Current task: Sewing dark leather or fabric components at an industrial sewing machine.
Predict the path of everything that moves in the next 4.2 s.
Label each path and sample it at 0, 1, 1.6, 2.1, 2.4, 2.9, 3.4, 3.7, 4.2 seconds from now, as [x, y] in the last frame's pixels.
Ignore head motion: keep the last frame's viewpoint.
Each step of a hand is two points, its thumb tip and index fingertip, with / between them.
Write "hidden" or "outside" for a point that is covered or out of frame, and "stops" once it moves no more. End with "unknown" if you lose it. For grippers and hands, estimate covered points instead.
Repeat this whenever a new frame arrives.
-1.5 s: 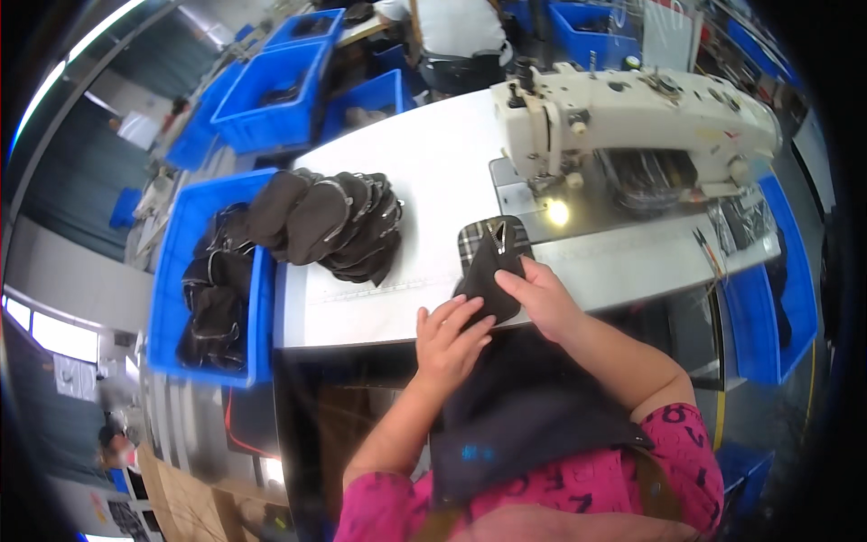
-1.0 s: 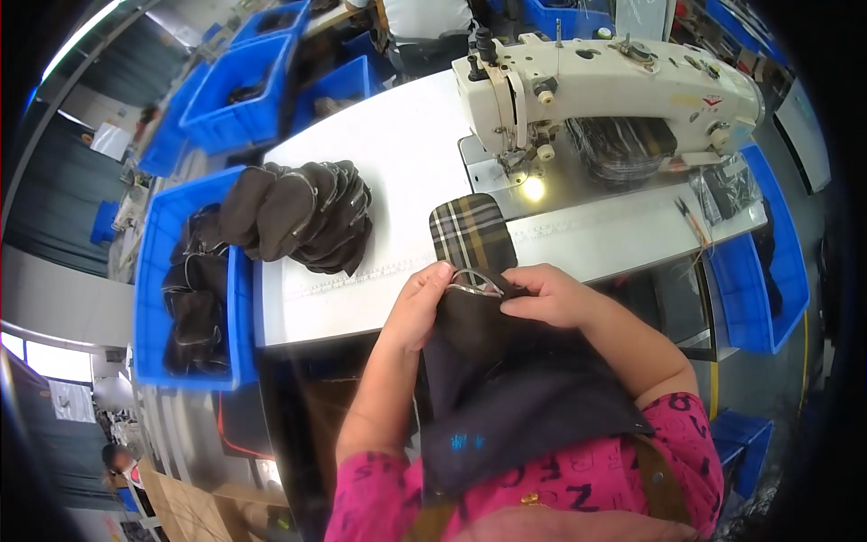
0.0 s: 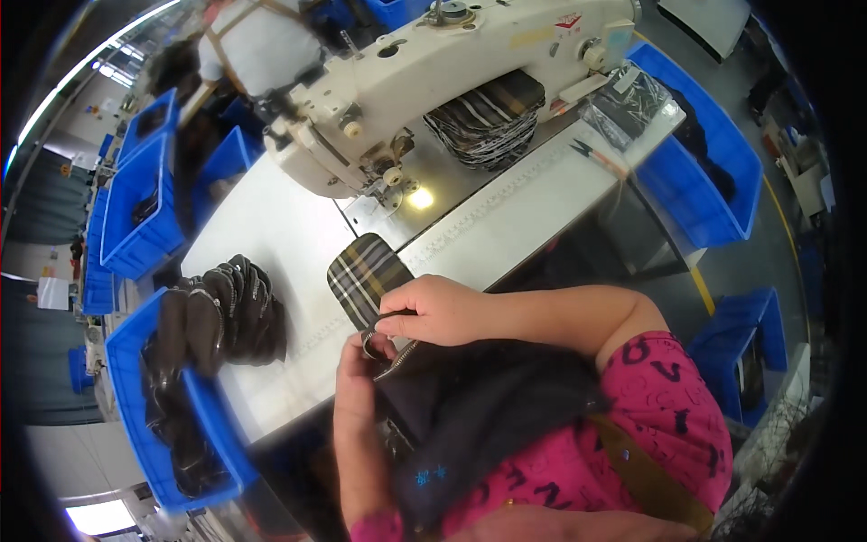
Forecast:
dark zippered pouch piece: [396, 363] [364, 309] [365, 299] [367, 307] [372, 304] [372, 304] [375, 304] [375, 305] [370, 265]
plaid fabric panel: [370, 278] [374, 258] [389, 259] [391, 264] hidden hidden hidden hidden hidden
left hand: [379, 355]/[382, 341] [349, 266]/[351, 268] [370, 247]/[370, 243] [370, 256]/[368, 250] [372, 251]/[367, 247] [372, 251]/[364, 248] [374, 250]/[365, 247] [373, 249]/[363, 244] [365, 209]/[359, 183]
right hand: [382, 328]/[394, 333] [418, 275]/[408, 269] [413, 274]/[405, 267] [426, 289]/[405, 279] [434, 297]/[412, 284] [434, 300]/[416, 285] [435, 300]/[419, 288] [433, 298]/[421, 284] [429, 244]/[411, 235]

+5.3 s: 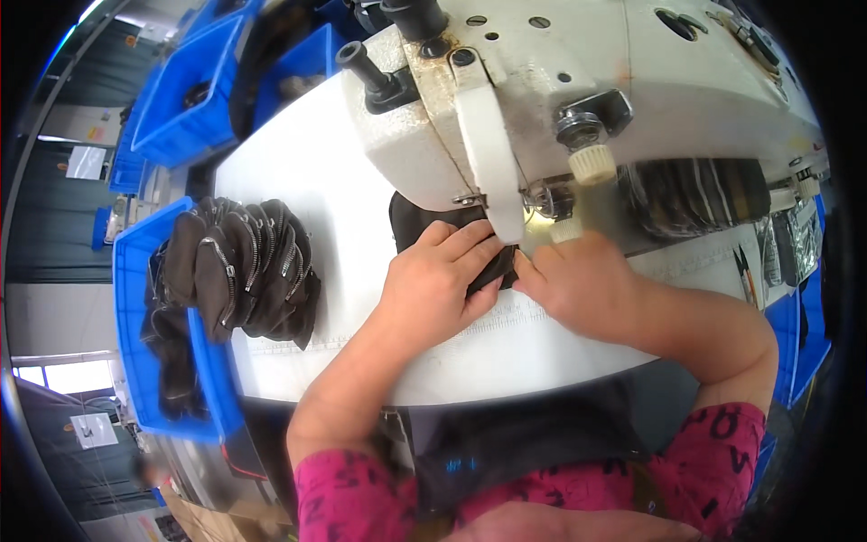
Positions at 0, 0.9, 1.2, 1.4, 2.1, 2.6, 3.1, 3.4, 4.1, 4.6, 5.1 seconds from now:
dark zippered pouch piece: [444, 237] [450, 233] [447, 220] [451, 214] [436, 209] [439, 216] [450, 251] [471, 259] [421, 210] [435, 222] [430, 218]
left hand: [485, 282]/[501, 237] [490, 263]/[487, 225] [491, 246]/[474, 230] [484, 244]/[483, 219] [484, 232]/[488, 204] [478, 241]/[478, 209] [468, 245]/[472, 232] [481, 254]/[488, 237] [481, 237]/[490, 220] [481, 232]/[480, 216] [481, 231]/[479, 216]
right hand: [539, 284]/[537, 271] [527, 281]/[521, 250] [528, 231]/[526, 223] [520, 221]/[521, 217] [514, 222]/[516, 216] [511, 222]/[488, 204] [530, 269]/[508, 240] [535, 289]/[529, 269] [536, 273]/[526, 255] [535, 269]/[529, 254] [535, 268]/[505, 235]

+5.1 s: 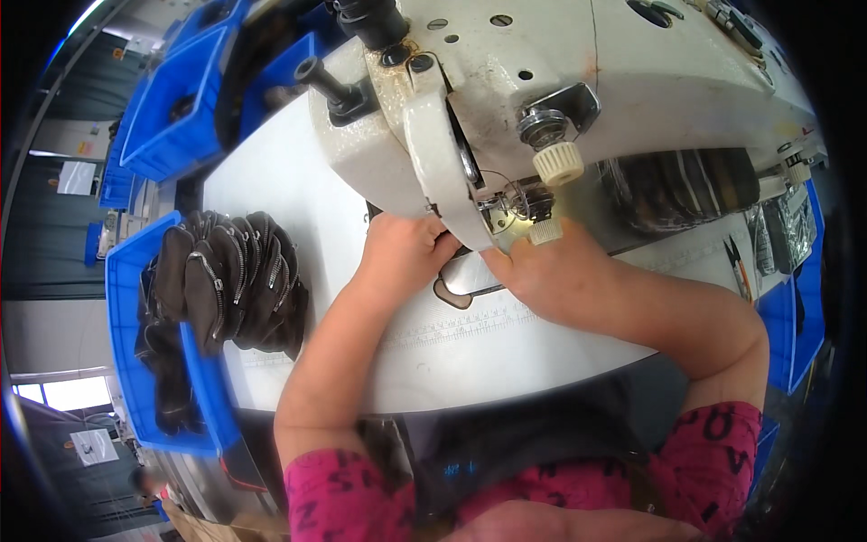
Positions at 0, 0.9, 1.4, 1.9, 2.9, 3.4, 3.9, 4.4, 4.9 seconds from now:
dark zippered pouch piece: [413, 225] [408, 223] [404, 221] [396, 216] [401, 244] [397, 238] [398, 232] [412, 247] [404, 241]
left hand: [465, 235]/[462, 221] [461, 239]/[456, 226] [462, 231]/[460, 216] [470, 226]/[462, 217] [454, 279]/[468, 237] [446, 274]/[472, 230] [466, 250]/[474, 221] [478, 250]/[476, 218] [460, 275]/[476, 230]
right hand: [520, 270]/[489, 238] [520, 266]/[491, 236] [519, 268]/[487, 236] [524, 263]/[488, 230] [521, 274]/[497, 246] [515, 276]/[499, 250] [523, 277]/[497, 244] [524, 270]/[513, 253] [524, 271]/[502, 248]

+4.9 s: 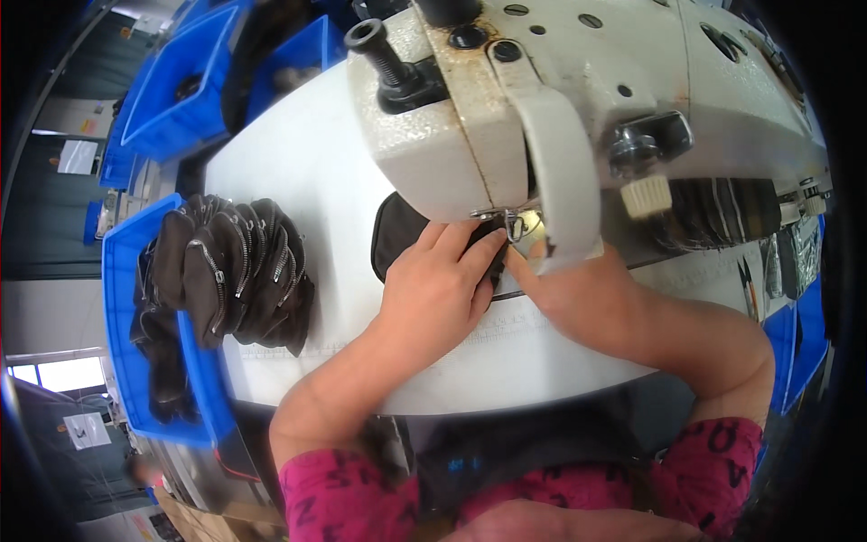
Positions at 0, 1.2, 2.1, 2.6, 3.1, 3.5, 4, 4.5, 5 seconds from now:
left hand: [477, 277]/[497, 232] [482, 270]/[495, 236] [497, 280]/[512, 230] [493, 277]/[505, 224] [484, 250]/[480, 220] [479, 281]/[504, 251] [487, 283]/[507, 256] [483, 275]/[504, 241] [478, 260]/[495, 232]
right hand: [541, 277]/[522, 252] [531, 281]/[512, 259] [551, 277]/[547, 271] [539, 268]/[535, 253] [521, 284]/[505, 265] [534, 310]/[527, 283] [535, 317]/[528, 285] [533, 308]/[521, 279] [526, 302]/[516, 273]

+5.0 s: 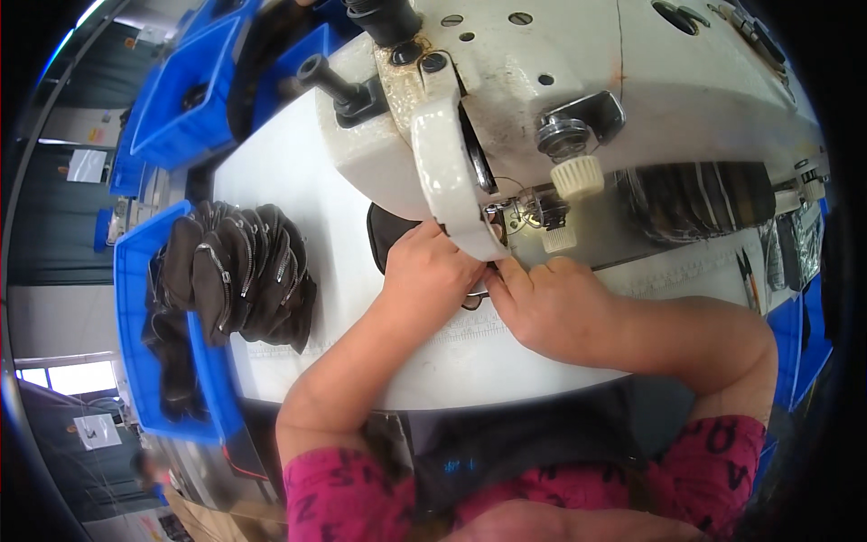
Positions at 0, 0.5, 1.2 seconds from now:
dark zippered pouch piece: [404, 236] [404, 232] [433, 221]
left hand: [473, 258]/[488, 231] [472, 259]/[486, 226] [473, 246]/[466, 219]
right hand: [520, 298]/[509, 270] [521, 293]/[507, 263] [506, 219]/[510, 218]

